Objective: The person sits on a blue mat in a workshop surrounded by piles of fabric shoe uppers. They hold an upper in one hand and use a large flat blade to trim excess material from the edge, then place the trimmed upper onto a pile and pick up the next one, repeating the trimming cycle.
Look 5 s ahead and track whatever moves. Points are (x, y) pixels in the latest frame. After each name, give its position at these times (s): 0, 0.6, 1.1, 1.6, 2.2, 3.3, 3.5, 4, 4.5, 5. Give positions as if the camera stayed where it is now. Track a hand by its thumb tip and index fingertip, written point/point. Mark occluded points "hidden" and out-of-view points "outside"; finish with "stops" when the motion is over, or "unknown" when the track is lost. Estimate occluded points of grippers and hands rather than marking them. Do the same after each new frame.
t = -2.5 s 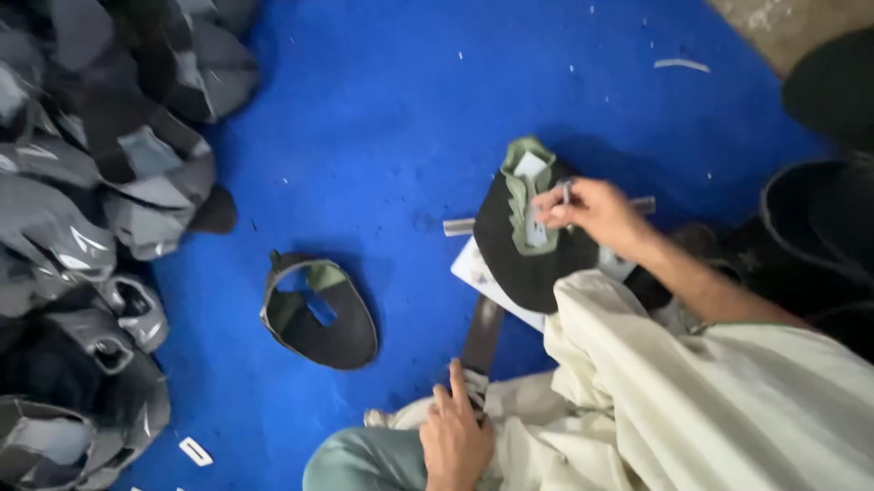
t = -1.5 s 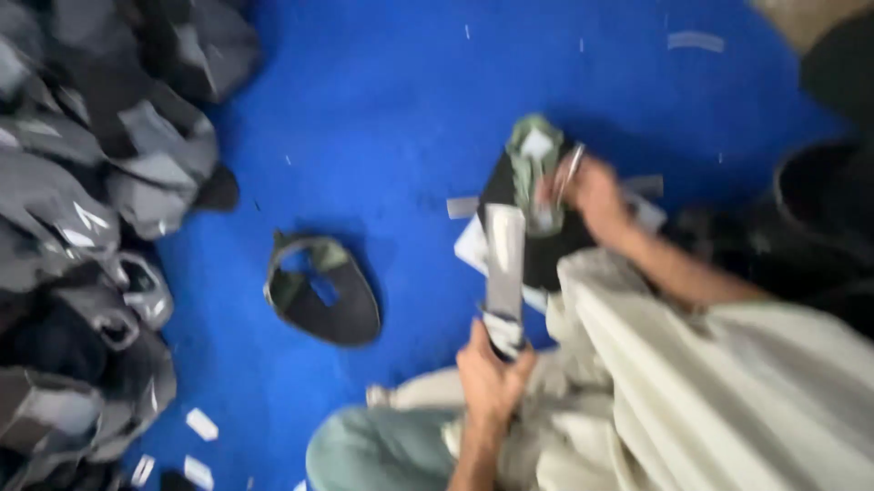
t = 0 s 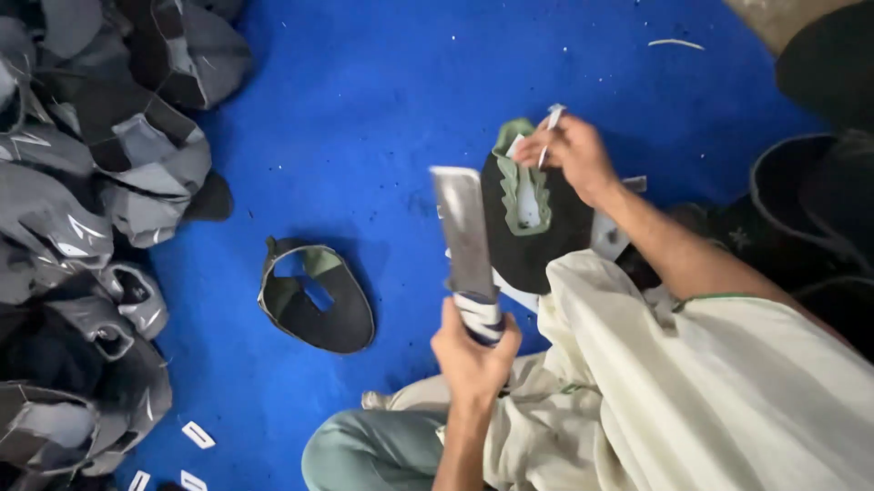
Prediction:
flat metal blade with cloth-wrapped handle: (468, 262) (475, 269) (497, 251) (409, 343) (396, 304) (448, 253) (383, 422) (381, 259) (469, 355) (476, 347)
small metal hole punch: (549, 134) (542, 136) (541, 149) (507, 203) (506, 195) (513, 159) (506, 164) (510, 144) (555, 152) (568, 139)
black shoe upper with green trim: (535, 213) (535, 213) (535, 213) (535, 213) (535, 213) (535, 213) (535, 213) (535, 213) (535, 213) (483, 170)
left hand: (512, 324)/(484, 312) (515, 322)/(485, 316) (524, 307)/(493, 300) (490, 390)/(444, 369) (477, 348)/(443, 337) (493, 311)/(462, 308) (480, 319)/(431, 314) (486, 305)/(443, 297) (487, 397)/(451, 393) (454, 178)/(432, 174)
right hand: (540, 149)/(541, 160) (542, 136)/(537, 142) (544, 151)/(535, 147) (505, 206)/(498, 213) (501, 192)/(497, 196) (509, 151)/(500, 157) (507, 167)/(504, 174) (504, 140)/(501, 149) (562, 142)/(554, 147) (548, 152)/(541, 143)

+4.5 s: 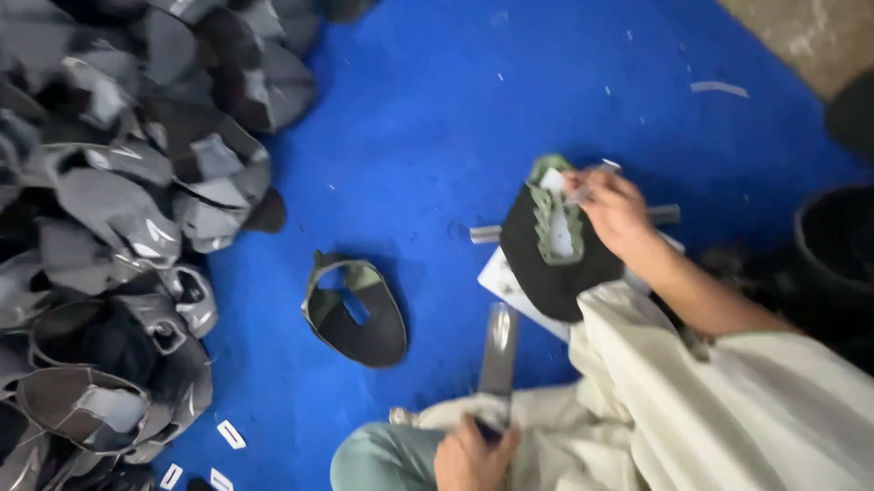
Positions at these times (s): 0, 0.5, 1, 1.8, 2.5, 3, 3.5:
flat metal blade with cloth-wrapped handle: (496, 375) (503, 368) (511, 360) (511, 360) (508, 363) (506, 364) (471, 336)
small metal hole punch: (590, 184) (604, 172) (686, 253) (732, 217) (620, 298) (576, 220) (565, 247)
black shoe upper with green trim: (560, 243) (521, 199) (325, 302) (314, 313) stops
black shoe upper with green trim: (840, 245) (840, 245) (840, 245) (590, 266) (566, 237) (559, 240) (559, 240)
left hand: (511, 419)/(475, 412) (491, 205)/(471, 200) (374, 320)/(358, 294) (546, 259)/(548, 241) (543, 307)/(567, 278) (525, 429)/(480, 364) (523, 420)/(464, 370)
right hand: (598, 175)/(590, 179) (584, 184)/(577, 175) (657, 257)/(655, 236) (663, 240)/(661, 205) (627, 290)/(591, 256) (573, 230)/(564, 224) (567, 251)/(549, 245)

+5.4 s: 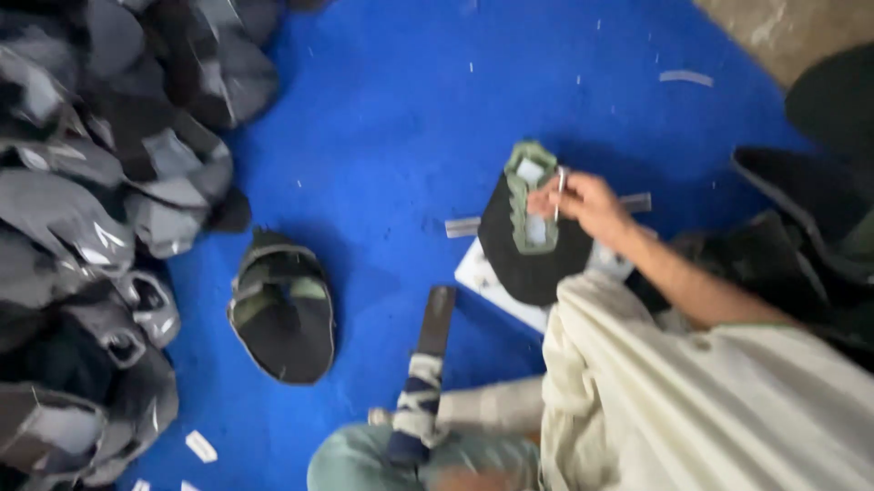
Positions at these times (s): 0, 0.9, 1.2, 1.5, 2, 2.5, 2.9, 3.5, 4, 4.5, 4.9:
flat metal blade with cloth-wrapped handle: (425, 371) (435, 440) (501, 294) (395, 313) (492, 282) (511, 247) (277, 387) (458, 320) (478, 331) (390, 466) (445, 283)
small metal hole punch: (559, 192) (540, 228) (573, 166) (543, 181) (564, 155) (553, 157) (544, 158) (510, 207) (511, 242) (512, 196) (514, 179)
right hand: (548, 198)/(538, 201) (540, 227)/(523, 219) (549, 192)/(542, 198) (536, 198)/(531, 202) (551, 177)/(547, 180) (540, 185)/(524, 182) (534, 164)/(533, 167) (512, 208)/(505, 208) (513, 237)/(498, 230) (507, 210)/(504, 214) (509, 186)/(507, 194)

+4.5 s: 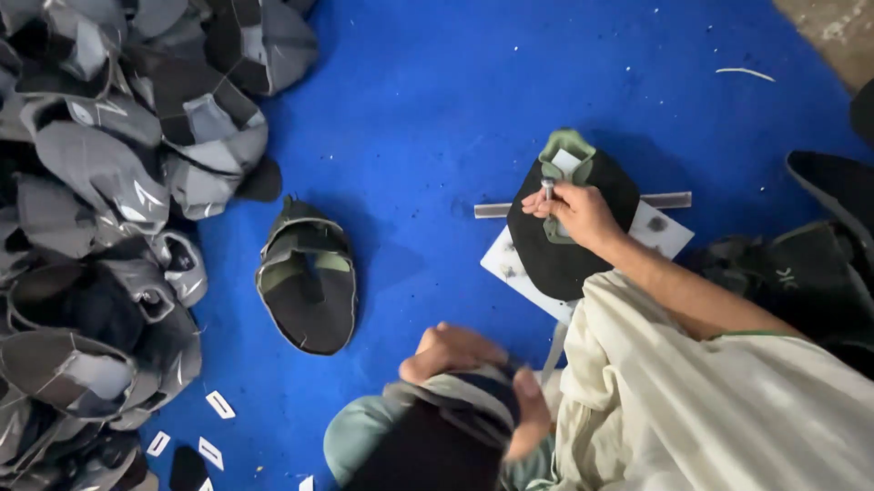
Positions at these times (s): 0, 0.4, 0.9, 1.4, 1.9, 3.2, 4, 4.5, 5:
flat metal blade with cloth-wrapped handle: (430, 443) (484, 272) (507, 271) (535, 227) (472, 375) (550, 330) stops
small metal hole punch: (548, 194) (551, 176) (558, 178) (553, 174) (548, 170) hidden outside (676, 150) (623, 244)
black shoe upper with green trim: (569, 218) (569, 218) (569, 218) (569, 218) (569, 218) (379, 256) (368, 240) stops
black shoe upper with green trim: (837, 202) (837, 202) (837, 202) (837, 202) (837, 202) (837, 202) outside (586, 199) (581, 213)
left hand: (527, 354)/(462, 335) (525, 330)/(495, 316) (536, 319)/(508, 305) (546, 300)/(515, 276) (536, 292)/(494, 285) (440, 326)/(414, 301) (632, 303)/(624, 292) (516, 207)/(511, 185) (534, 284)/(560, 255)
right hand: (541, 207)/(537, 211) (545, 183)/(543, 191) (553, 181)/(545, 179) (551, 189)/(541, 181) (548, 172)/(540, 170) (829, 213)/(836, 206) outside (634, 189)/(661, 125) (636, 248)/(598, 216)

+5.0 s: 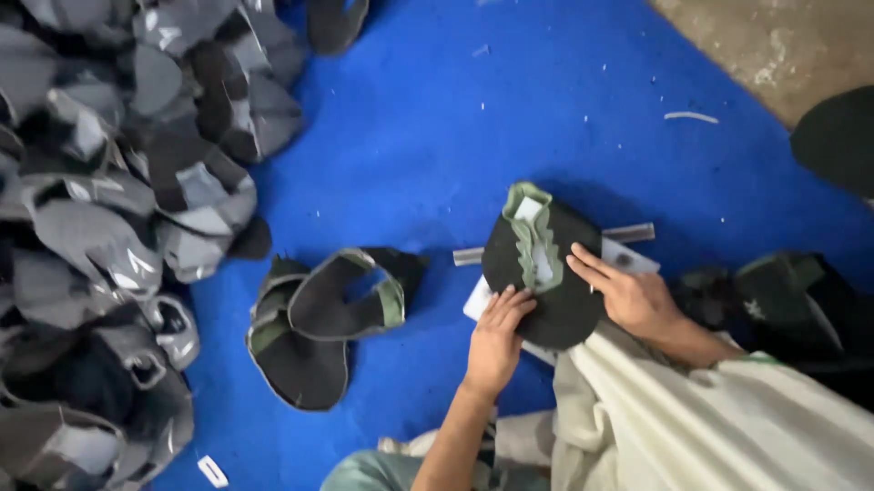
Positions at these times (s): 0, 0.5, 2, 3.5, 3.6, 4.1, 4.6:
flat metal blade with cloth-wrapped handle: (485, 450) hidden hidden (340, 455) (429, 489) (495, 348) (534, 346)
small metal hole punch: (593, 285) hidden (642, 234) (569, 265) (568, 263) (572, 240) (568, 261)
black shoe upper with green trim: (542, 266) (542, 270) (548, 261) (562, 267) stops
left hand: (512, 330)/(533, 301) (525, 305)/(516, 281) (513, 287)/(496, 264) (533, 422)/(474, 381) (557, 377)/(512, 347) (540, 411)/(509, 396) (560, 387)/(529, 363)
right hand: (605, 288)/(567, 261) (606, 310)/(583, 291) (624, 250)/(632, 241) (562, 268)/(550, 258) (563, 267)/(549, 256) (567, 235)/(563, 242) (574, 251)/(566, 245)

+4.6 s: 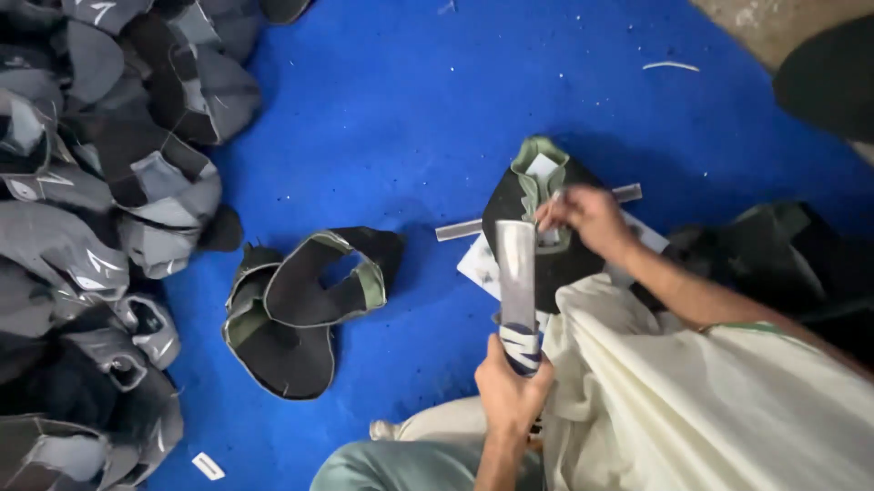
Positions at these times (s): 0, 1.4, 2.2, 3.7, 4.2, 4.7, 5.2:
flat metal blade with cloth-wrapped handle: (518, 300) (381, 236) (463, 334) (487, 284) (501, 245) (401, 418) (383, 258)
small metal hole punch: (550, 209) (553, 133) (547, 178) (528, 181) (521, 168) (514, 156) (517, 138)
left hand: (547, 339)/(513, 318) (507, 298)/(470, 280) (505, 380)/(480, 379) (519, 330)/(494, 321) (518, 305)/(485, 285) (497, 324)/(441, 316) (478, 318)/(440, 308)
right hand: (556, 198)/(547, 192) (550, 125)/(546, 134) (544, 173)/(535, 183) (522, 182)/(524, 189) (520, 203)/(511, 196) (512, 161)/(511, 166) (508, 131)/(507, 142)

